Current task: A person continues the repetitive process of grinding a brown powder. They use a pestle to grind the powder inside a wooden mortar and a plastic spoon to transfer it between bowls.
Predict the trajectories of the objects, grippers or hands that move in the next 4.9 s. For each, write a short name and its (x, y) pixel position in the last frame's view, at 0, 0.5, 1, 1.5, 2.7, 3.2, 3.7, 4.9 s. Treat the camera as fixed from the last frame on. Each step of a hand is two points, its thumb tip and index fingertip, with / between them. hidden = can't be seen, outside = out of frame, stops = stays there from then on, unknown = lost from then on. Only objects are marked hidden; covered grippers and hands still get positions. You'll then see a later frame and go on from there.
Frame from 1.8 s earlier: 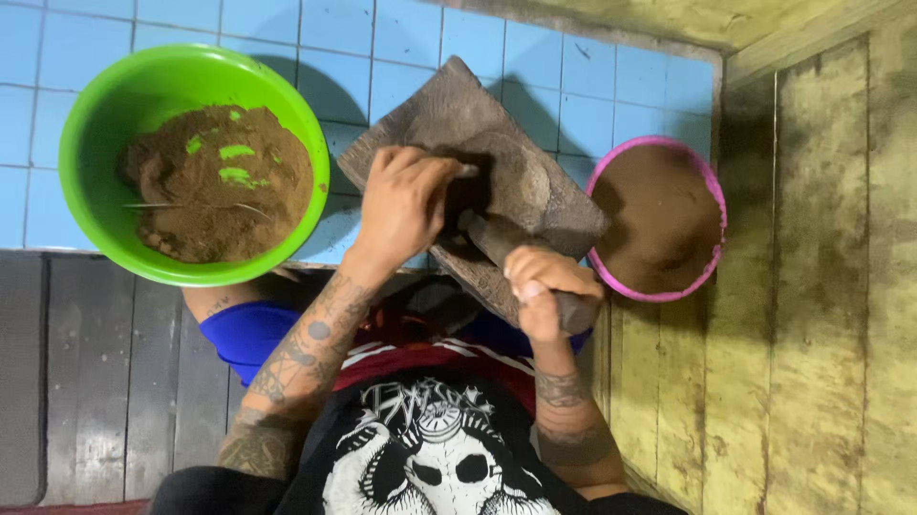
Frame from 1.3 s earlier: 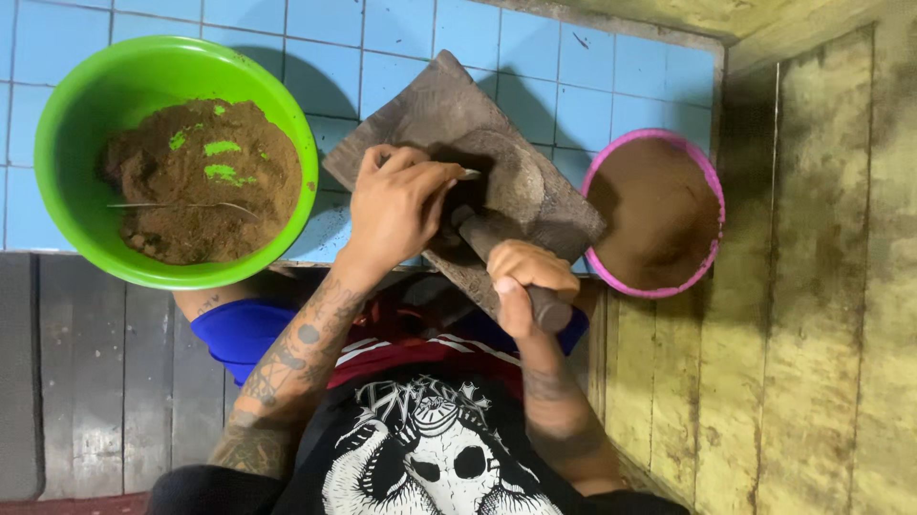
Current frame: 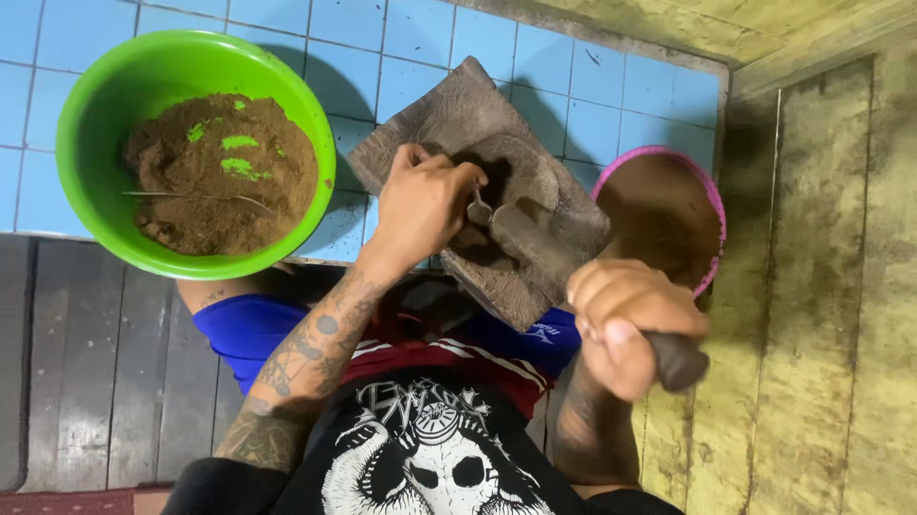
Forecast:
dark wooden pestle: (590, 289) (538, 260) (550, 268) (561, 290) (532, 264) (535, 296) (510, 271) (590, 301)
small plastic spoon: (477, 205) (467, 173) (480, 180) (484, 198) (491, 188) (480, 222) (482, 176) (470, 212)
left hand: (469, 183)/(472, 190) (452, 178)/(465, 170) (469, 178)/(476, 175) (474, 188)/(475, 200) (480, 194)/(487, 196) (470, 211)/(472, 222) (469, 184)/(475, 183) (465, 195)/(465, 198)
right hand: (606, 328)/(602, 341) (533, 265)/(537, 285) (547, 264)/(552, 286) (553, 318)/(555, 332) (526, 263)/(526, 290) (514, 314)/(517, 329) (492, 278)/(499, 302) (603, 323)/(590, 348)

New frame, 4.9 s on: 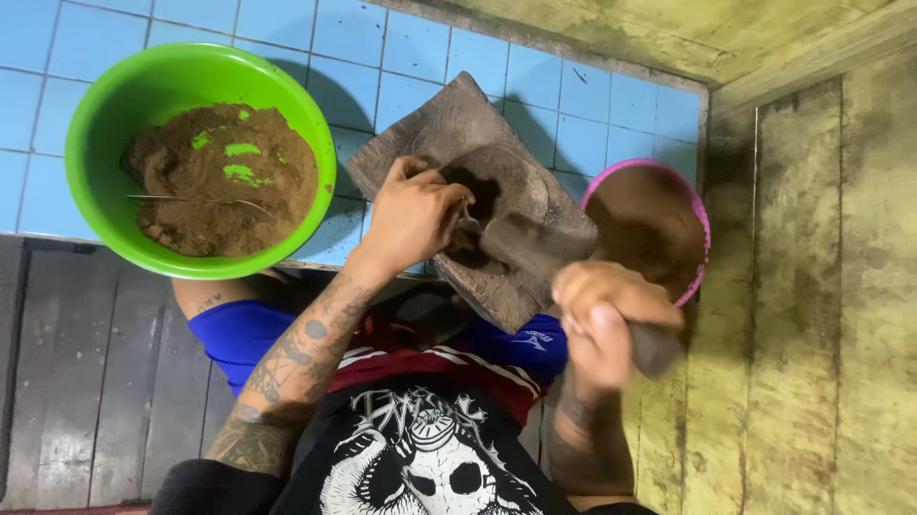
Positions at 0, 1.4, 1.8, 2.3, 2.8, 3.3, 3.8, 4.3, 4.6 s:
dark wooden pestle: (579, 290) (499, 258) (590, 300) (536, 256) (541, 236) (576, 265) (531, 241) (566, 271) (537, 252)
small plastic spoon: (466, 216) (476, 181) (465, 202) (474, 191) (470, 173) (466, 209) (461, 181) (467, 192) (466, 188)
left hand: (460, 200)/(461, 203) (456, 190)/(467, 183) (458, 195)/(461, 200) (459, 193)/(469, 191) (449, 183)/(466, 176) (461, 190)/(464, 195) (453, 187)/(458, 180) stops
right hand: (591, 310)/(580, 336) (477, 254)/(489, 283) (606, 345)/(600, 365) (544, 260)/(547, 282) (544, 224)/(548, 248) (575, 277)/(595, 299) (539, 240)/(545, 262) (599, 304)/(592, 318) (551, 256)/(550, 274)

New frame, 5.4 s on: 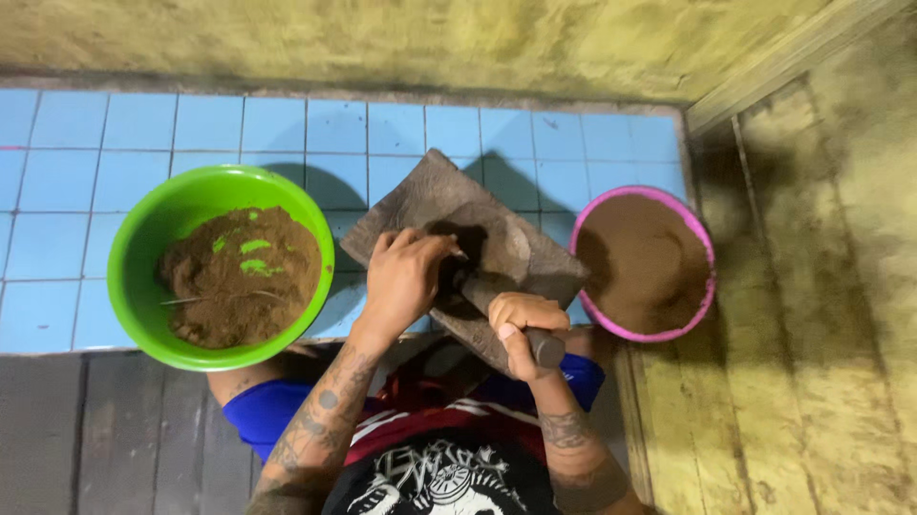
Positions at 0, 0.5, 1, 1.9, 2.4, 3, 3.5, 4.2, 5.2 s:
dark wooden pestle: (510, 318) (493, 327) (516, 339) (527, 348) (499, 316) (503, 328) (534, 330) (492, 319) (506, 330)
small plastic spoon: (457, 253) (458, 244) (446, 264) (450, 263) (452, 243) (453, 253) (441, 264) (450, 246) (448, 271)
left hand: (447, 252)/(454, 254) (444, 253)/(451, 250) (437, 256)/(442, 263) (439, 266)/(443, 266) (438, 253)/(446, 248) (442, 252)/(445, 252) (434, 265)/(435, 256) (439, 259)/(446, 252) (441, 267)/(444, 260)
right hand: (495, 322)/(506, 347) (477, 330)/(492, 356) (511, 365)/(516, 374) (543, 382)/(541, 394) (489, 328)/(500, 346) (511, 335)/(518, 350) (531, 334)/(538, 358) (481, 325)/(493, 348) (503, 347)/(512, 365)

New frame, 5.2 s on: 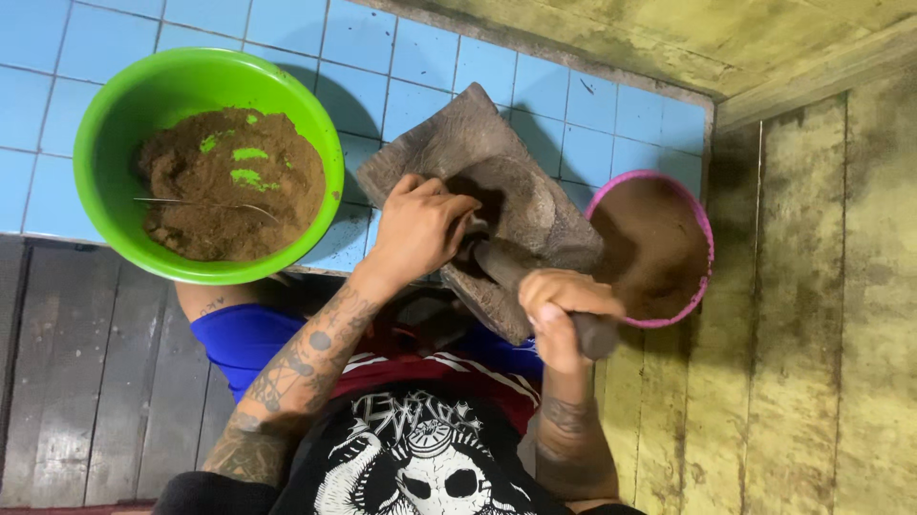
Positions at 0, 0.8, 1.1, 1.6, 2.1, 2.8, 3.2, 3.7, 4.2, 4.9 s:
dark wooden pestle: (542, 295) (527, 298) (560, 334) (514, 289) (542, 267) (567, 301) (527, 287) (530, 286) (555, 299) (557, 295)
small plastic spoon: (474, 223) (473, 223) (483, 197) (473, 215) (489, 193) (488, 190) (474, 206) (472, 213) (473, 224) (482, 200)
left hand: (468, 217)/(471, 210) (468, 216)/(464, 220) (462, 202)/(477, 196) (462, 205)/(466, 212) (473, 200)/(484, 204) (468, 195)/(478, 189) (466, 198)/(465, 206) (474, 203)/(467, 209) (477, 211)/(467, 213) (474, 209)/(480, 205)
right hand: (539, 311)/(538, 330) (499, 308)/(504, 328) (567, 384)/(575, 388) (487, 299)/(491, 320) (551, 273)/(551, 294) (554, 311)/(556, 332) (501, 293)/(507, 315) (509, 296)/(519, 316) (538, 308)/(545, 329) (555, 302)/(552, 323)

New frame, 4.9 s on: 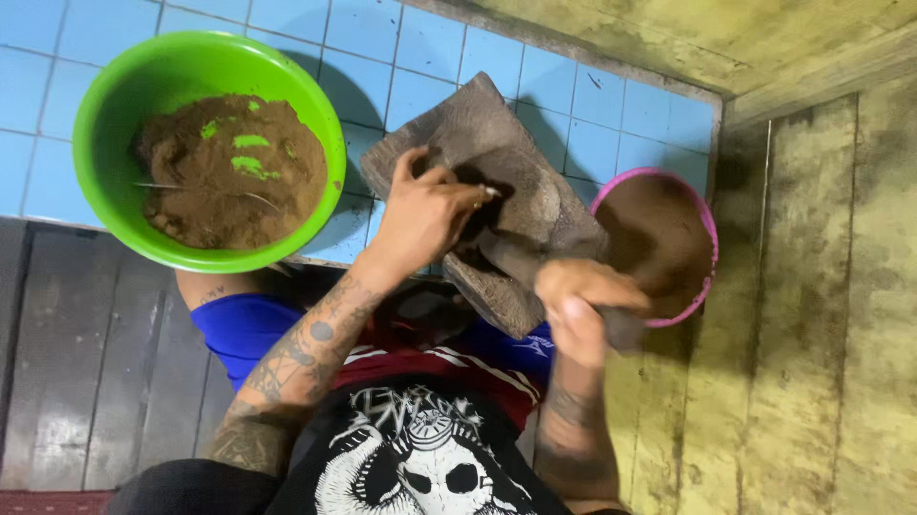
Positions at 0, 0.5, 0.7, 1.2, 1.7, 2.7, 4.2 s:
dark wooden pestle: (560, 289) (528, 259) (542, 270) (534, 256) (581, 281) (573, 305) (613, 317)
small plastic spoon: (486, 192) (484, 199) (482, 208) (479, 204) (477, 215) stops
left hand: (477, 200)/(484, 196) (476, 203)/(477, 203) (474, 207)/(476, 208) (473, 207)/(475, 205) (471, 215)/(473, 213) (471, 208)/(467, 210) (477, 205)/(478, 207)
right hand: (558, 296)/(554, 317) (509, 258)/(517, 283) (540, 277)/(537, 294) (518, 261)/(523, 279) (589, 303)/(586, 322) (576, 338)/(570, 351) (641, 364)/(634, 367)

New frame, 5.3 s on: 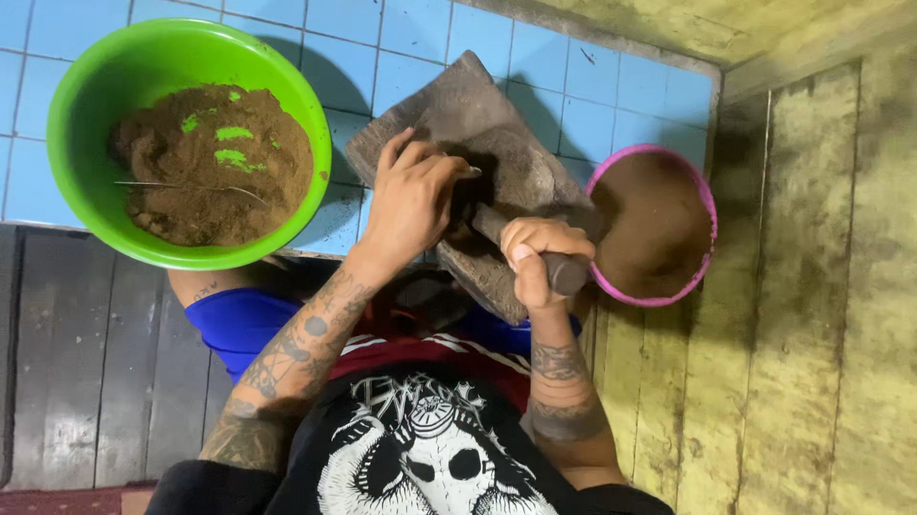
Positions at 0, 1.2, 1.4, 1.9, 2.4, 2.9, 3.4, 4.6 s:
dark wooden pestle: (527, 248) (608, 314) (584, 283) (551, 249) (538, 215) (614, 294) (518, 251) (585, 300)
small plastic spoon: (468, 172) (470, 207) (478, 170) (467, 173) (467, 169) (468, 206) (474, 187) (472, 171)
left hand: (460, 173)/(466, 173) (452, 213)/(467, 200) (459, 176)/(467, 176) (459, 179)/(462, 179) (454, 178)/(459, 173) (462, 193)/(461, 200) (458, 185)/(463, 187) (461, 177)/(468, 179)
right hand: (510, 245)/(517, 270) (630, 352)/(621, 366) (585, 303)/(585, 320) (549, 241)/(553, 265) (534, 204)/(545, 230) (622, 332)/(636, 345) (505, 256)/(515, 281) (600, 329)/(594, 349)

